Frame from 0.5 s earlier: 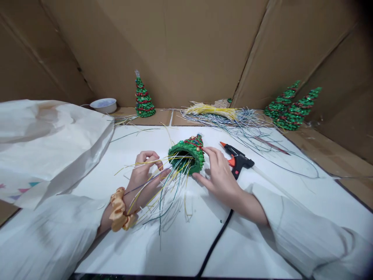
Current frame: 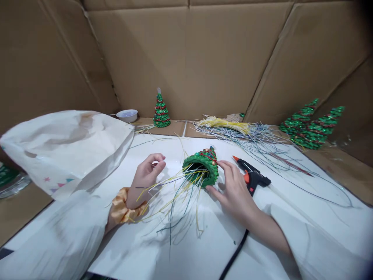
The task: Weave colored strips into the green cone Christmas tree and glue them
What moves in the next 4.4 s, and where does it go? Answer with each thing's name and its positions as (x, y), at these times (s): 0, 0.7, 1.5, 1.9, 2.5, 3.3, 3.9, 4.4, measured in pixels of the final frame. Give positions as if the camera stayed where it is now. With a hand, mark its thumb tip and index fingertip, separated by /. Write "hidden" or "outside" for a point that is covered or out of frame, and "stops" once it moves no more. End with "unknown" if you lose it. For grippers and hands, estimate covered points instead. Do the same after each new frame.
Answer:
left hand: (166, 161)/(163, 165) (153, 150)/(151, 158) (160, 155)/(161, 150) (179, 181)/(178, 181) (187, 183)/(183, 184) (189, 186)/(191, 178) (192, 188)/(195, 171) unknown
right hand: (209, 184)/(216, 162) (209, 184)/(216, 163) (206, 185)/(212, 155) stops

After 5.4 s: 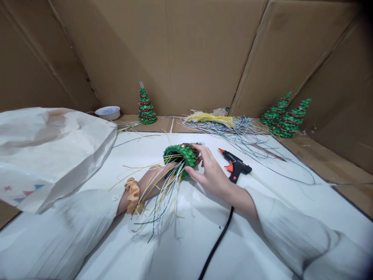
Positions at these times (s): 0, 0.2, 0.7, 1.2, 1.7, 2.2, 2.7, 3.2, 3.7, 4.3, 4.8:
green cone Christmas tree with trailing colored strips: (182, 157) (180, 155) (173, 158) (173, 159) (171, 154) stops
right hand: (188, 168)/(191, 146) (184, 162)/(186, 143) (173, 156)/(176, 148) (170, 155)/(175, 147) (182, 157)/(179, 157) (174, 170)/(173, 166) (170, 171)/(170, 158) (168, 172)/(170, 151) (167, 171)/(171, 150) (168, 170)/(171, 153) (168, 171)/(172, 153)

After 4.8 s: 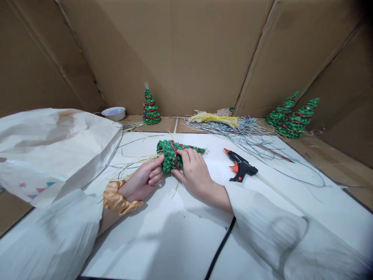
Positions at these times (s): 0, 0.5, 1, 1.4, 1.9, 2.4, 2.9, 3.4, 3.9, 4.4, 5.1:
left hand: (163, 156)/(155, 169) (167, 164)/(158, 171) (166, 166)/(159, 172) (166, 164)/(157, 173) (164, 161)/(157, 173) (165, 162)/(159, 170) (165, 165)/(160, 172) (164, 164)/(158, 175) (164, 163)/(155, 176) (164, 163)/(159, 174) (165, 167)/(163, 169)
right hand: (173, 170)/(177, 153) (174, 172)/(178, 151) (173, 172)/(178, 151) (172, 171)/(178, 151) (173, 171)/(177, 153) (173, 171)/(177, 157) (173, 173)/(177, 162) (173, 172)/(176, 162) (173, 172)/(176, 163) (174, 171)/(176, 162) (174, 173)/(176, 166)

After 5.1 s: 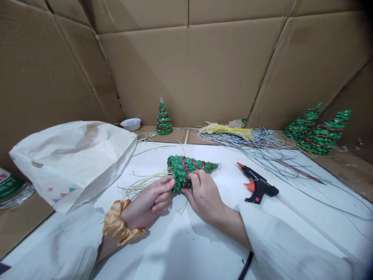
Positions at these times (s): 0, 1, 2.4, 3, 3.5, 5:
left hand: (176, 181)/(174, 182) (176, 179)/(171, 187) (173, 180)/(169, 187) (171, 178)/(166, 187) (171, 181)/(172, 187) (161, 171)/(167, 179)
right hand: (184, 187)/(186, 179) (187, 186)/(187, 184) (184, 187)/(186, 179) (183, 185)/(189, 172) (179, 191)/(192, 159) (179, 191)/(194, 157)

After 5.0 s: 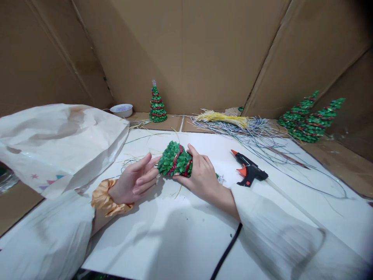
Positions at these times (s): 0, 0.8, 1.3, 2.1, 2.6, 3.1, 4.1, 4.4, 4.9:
green cone Christmas tree with trailing colored strips: (182, 163) (182, 159) (181, 160) (182, 162) (180, 157) (179, 160) (171, 148) (166, 143) (163, 140)
single thin yellow strip: (181, 185) (181, 185) (181, 185) (181, 185) (181, 185) (181, 185) (181, 185) (181, 185) (194, 181)
left hand: (154, 157)/(159, 164) (150, 153)/(150, 166) (151, 152)/(151, 158) (138, 149)/(143, 166) (160, 165)/(167, 156) (165, 171)/(171, 156) (153, 156)/(154, 158) (148, 150)/(152, 148) (143, 150)/(147, 143)
right hand: (173, 177)/(188, 143) (176, 171)/(187, 146) (175, 173)/(186, 148) (176, 174)/(184, 153) (176, 171)/(186, 145) (181, 172)/(182, 152) (161, 180)/(176, 179) (181, 189)/(180, 184) (185, 182)/(187, 185)

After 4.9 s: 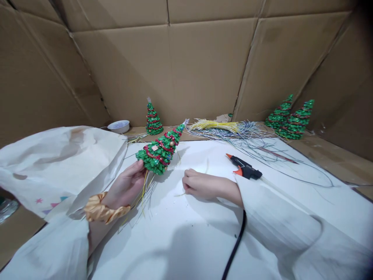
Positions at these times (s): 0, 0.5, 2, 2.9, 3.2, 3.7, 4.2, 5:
green cone Christmas tree with trailing colored strips: (163, 152) (168, 158) (169, 162) (171, 164) (171, 164) (169, 164) (169, 170) (164, 177)
single thin yellow strip: (195, 187) (186, 163) (212, 162) (211, 164) (216, 160) (226, 151) (184, 168) (165, 171)
left hand: (144, 164)/(148, 156) (151, 167)/(157, 158) (152, 168)/(160, 162) (155, 170)/(161, 163) (155, 169)/(161, 163) (154, 169)/(157, 167) (159, 174)/(165, 165) (164, 175)/(167, 177)
right hand: (186, 189)/(189, 192) (188, 168)/(191, 170) (191, 156)/(192, 159) (192, 154)/(194, 156) (201, 140)/(207, 141) (210, 128)/(218, 132) (184, 168)/(181, 181) (171, 170)/(169, 177)

